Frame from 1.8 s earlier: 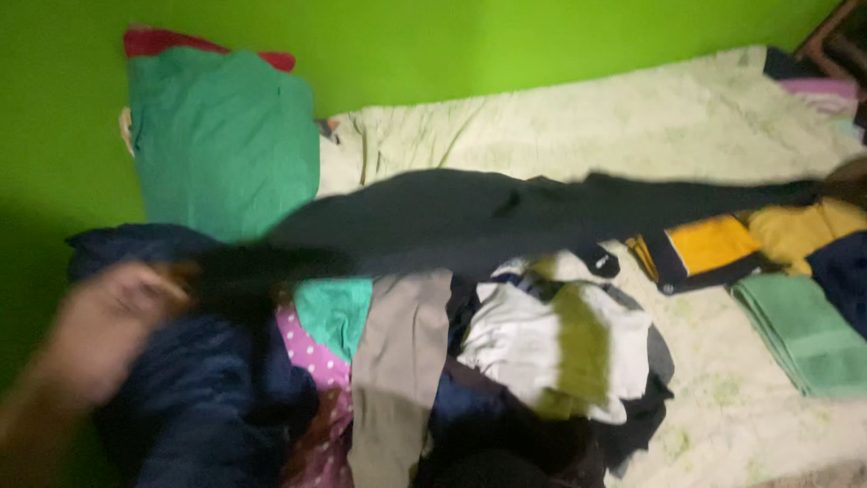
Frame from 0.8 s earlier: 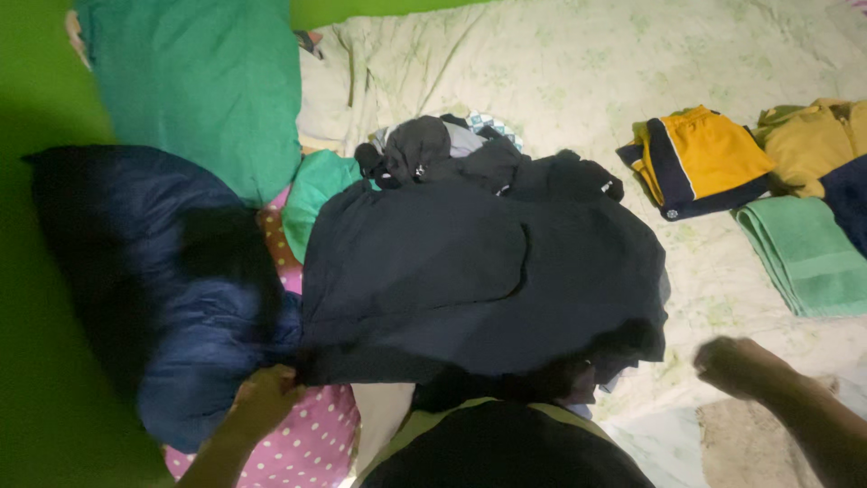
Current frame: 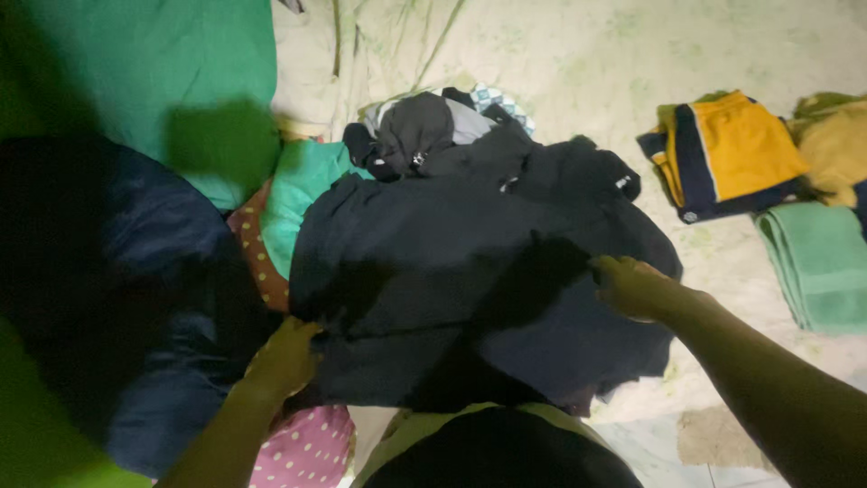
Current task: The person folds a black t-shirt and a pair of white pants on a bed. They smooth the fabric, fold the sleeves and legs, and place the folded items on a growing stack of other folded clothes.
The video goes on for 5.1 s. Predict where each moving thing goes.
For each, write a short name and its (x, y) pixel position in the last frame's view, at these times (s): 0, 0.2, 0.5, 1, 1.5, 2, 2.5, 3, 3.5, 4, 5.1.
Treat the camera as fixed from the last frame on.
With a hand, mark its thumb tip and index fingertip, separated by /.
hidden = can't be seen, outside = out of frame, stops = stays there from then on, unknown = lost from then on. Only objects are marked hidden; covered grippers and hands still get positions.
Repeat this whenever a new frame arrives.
black t-shirt: (481, 287) (480, 267) (492, 256) (488, 249) (475, 261) (496, 300) (519, 313) (587, 305) (570, 269) (583, 268) (578, 270)
left hand: (320, 357)/(320, 324) (317, 338)/(318, 324) (321, 321)/(319, 311) (315, 316)/(313, 308) (305, 300)/(295, 278) (372, 339)/(371, 313) (369, 353)/(372, 329) (624, 325)/(609, 324) (642, 326)/(650, 311) (640, 322)/(650, 291) (612, 328)/(631, 273)
right hand: (600, 294)/(596, 261) (586, 257)/(565, 221) (563, 237)/(531, 212) (576, 226)/(567, 217) (626, 219)/(612, 213) (685, 316)/(685, 308) (684, 367)/(685, 364) (681, 363)/(671, 347) (707, 342)/(674, 339) (714, 326)/(703, 319) (722, 336)/(720, 306)

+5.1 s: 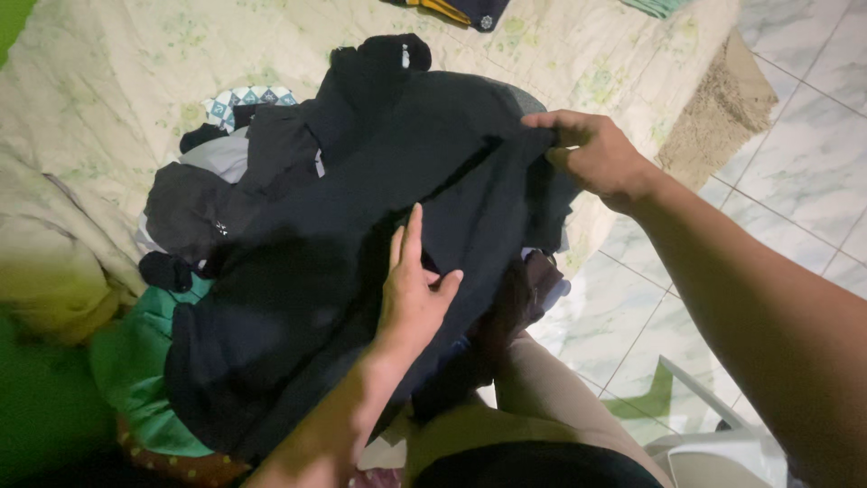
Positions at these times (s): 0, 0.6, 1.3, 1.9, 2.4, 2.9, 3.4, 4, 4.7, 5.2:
black t-shirt: (368, 258) (357, 271) (378, 270) (370, 277) (409, 349) (412, 348) (419, 357) (373, 350) (362, 344) (379, 349)
left hand: (456, 274)/(414, 204) (317, 290)/(297, 268) (224, 339)/(177, 336) (138, 350)/(154, 344) (222, 480)/(234, 456) outside outside (190, 479)/outside (192, 461)/(146, 473) (247, 455)/outside
right hand: (556, 163)/(530, 127) (492, 133)/(493, 109) (427, 124)/(438, 92) (427, 73)/(443, 79) (524, 138)/(537, 120) (569, 156)/(578, 144) (596, 185)/(599, 169) (419, 320)/(465, 279) (365, 319)/(373, 319) (406, 315)/(440, 286)

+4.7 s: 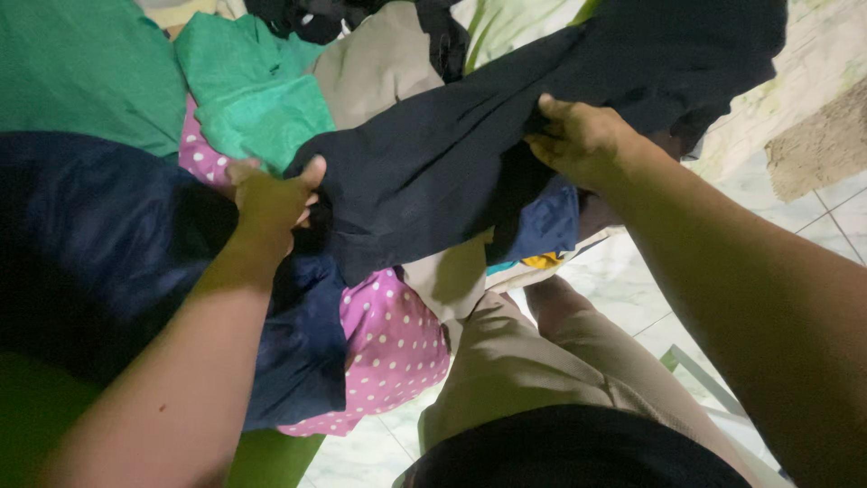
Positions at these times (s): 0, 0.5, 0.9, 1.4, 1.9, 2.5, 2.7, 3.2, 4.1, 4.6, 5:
black t-shirt: (522, 129) (534, 142) (561, 146) (561, 153) (566, 126) (552, 133) (552, 135) (561, 116) (568, 164) (600, 133) (571, 149)
left hand: (313, 172)/(265, 167) (355, 199)/(286, 216) (393, 230)/(371, 243) (318, 238)/(326, 233) (340, 243)/(366, 240) (315, 257)/(346, 250) (291, 244)/(333, 235) (314, 237)/(326, 231) (285, 212)/(291, 202) (293, 191)/(275, 145) (294, 225)/(283, 197)
right hand: (544, 100)/(534, 118) (576, 120)/(626, 104) (694, 93)/(754, 82) (713, 83)/(700, 105) (560, 120)/(537, 147) (589, 68)/(556, 101) (605, 65)/(595, 93) (698, 21)/(730, 5) (699, 39)/(688, 68) outside (750, 6)/(723, 46)

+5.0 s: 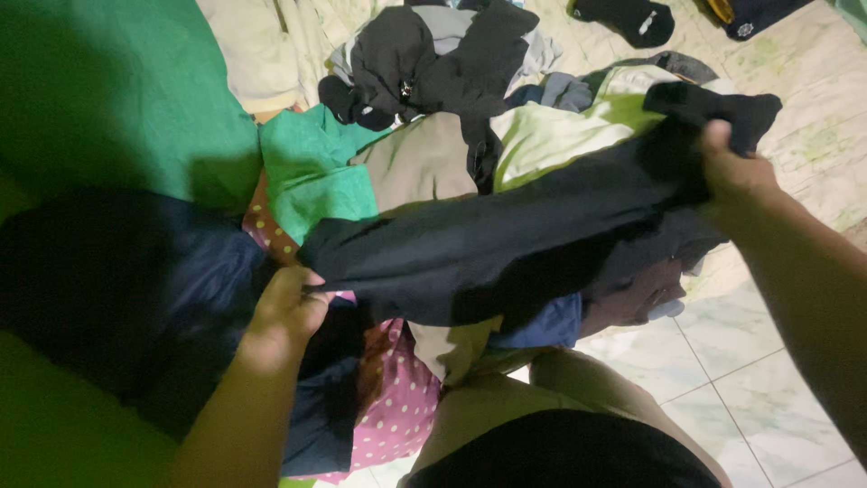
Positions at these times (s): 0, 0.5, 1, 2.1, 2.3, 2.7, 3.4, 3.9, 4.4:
black t-shirt: (542, 230) (575, 213) (546, 206) (567, 236) (578, 239) (586, 247) (565, 215) (523, 223) (501, 238)
left hand: (310, 260)/(307, 236) (332, 240)/(333, 234) (348, 228)/(341, 212) (358, 268)/(337, 251) (356, 254)/(346, 255) (355, 262)/(360, 249) (356, 236)/(348, 226) (323, 239)/(322, 223) (315, 231)/(304, 222)
right hand: (702, 136)/(688, 161) (809, 36)/(765, 34) (744, 167)/(705, 143) (703, 132)/(726, 143) (741, 124)/(746, 132) (739, 137)/(748, 137) (543, 224)/(547, 193) (407, 266)/(421, 261) (365, 264)/(377, 251)

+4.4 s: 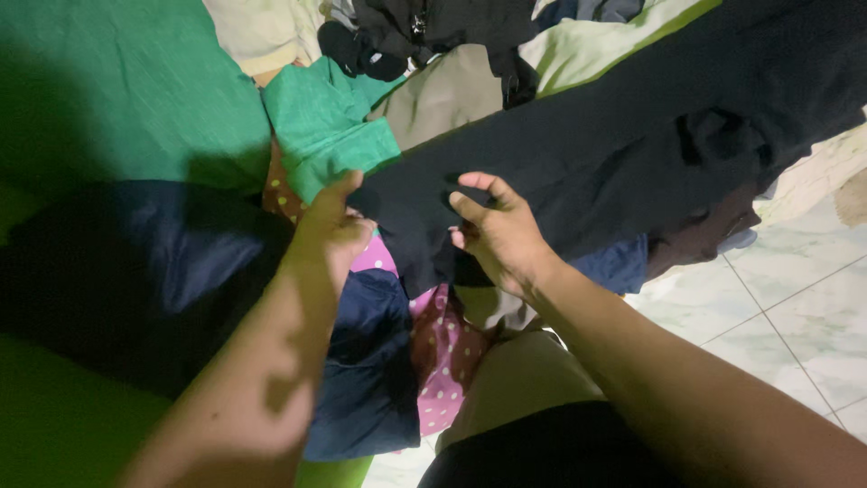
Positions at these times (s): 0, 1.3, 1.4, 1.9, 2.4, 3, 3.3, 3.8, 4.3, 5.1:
black t-shirt: (610, 149) (584, 154) (585, 149) (588, 140) (601, 146) (583, 156) (563, 160) (585, 154) (614, 152) (617, 147)
left hand: (368, 178)/(351, 170) (383, 171)/(367, 154) (385, 168)/(361, 145) (390, 172)/(347, 155) (390, 174)/(351, 167) (373, 169)/(347, 156) (366, 158)/(341, 150) (397, 187)/(354, 163) (429, 248)/(368, 218) (409, 253)/(359, 234)
right hand: (454, 200)/(463, 185) (448, 203)/(460, 189) (438, 206)/(429, 201) (434, 234)/(430, 216) (462, 260)/(458, 271) (403, 294)/(425, 196) (392, 287)/(434, 192) (408, 290)/(419, 213) (533, 236)/(538, 188) (551, 214)/(562, 159)

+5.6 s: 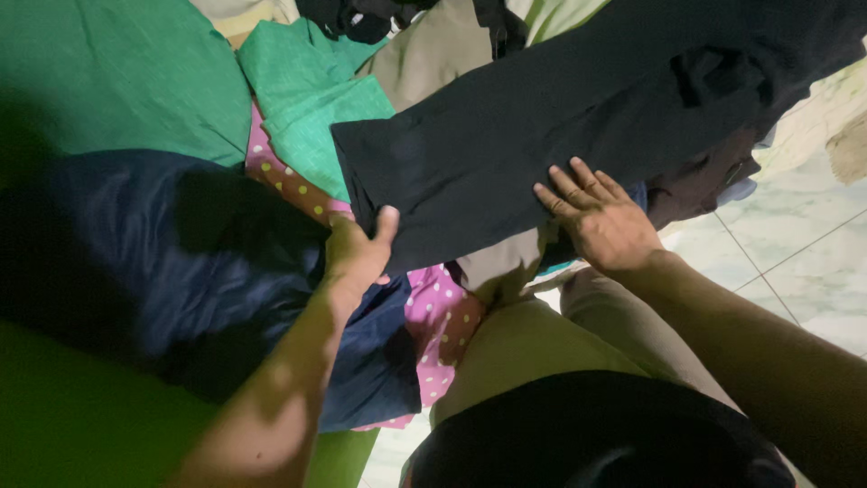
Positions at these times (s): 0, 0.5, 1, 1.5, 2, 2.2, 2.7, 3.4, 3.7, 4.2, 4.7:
black t-shirt: (596, 119) (591, 126) (569, 126) (590, 120) (612, 118) (607, 138) (606, 151) (626, 142) (709, 113) outside outside
left hand: (393, 216)/(348, 215) (381, 189)/(378, 209) (394, 197)/(384, 201) (465, 221)/(426, 162) (411, 140)/(396, 76) (418, 142)/(412, 124) (433, 143)/(418, 132) (428, 124)/(411, 94) (482, 76)/(481, 66) (591, 77)/(618, 33) outside
right hand: (571, 221)/(538, 186) (488, 230)/(481, 174) (456, 222)/(448, 201) (428, 160)/(434, 140) (480, 203)/(500, 212) (453, 229)/(462, 249) (452, 264)/(460, 285) (485, 249)/(490, 260) (556, 227)/(574, 239) (709, 315)/(693, 253) outside

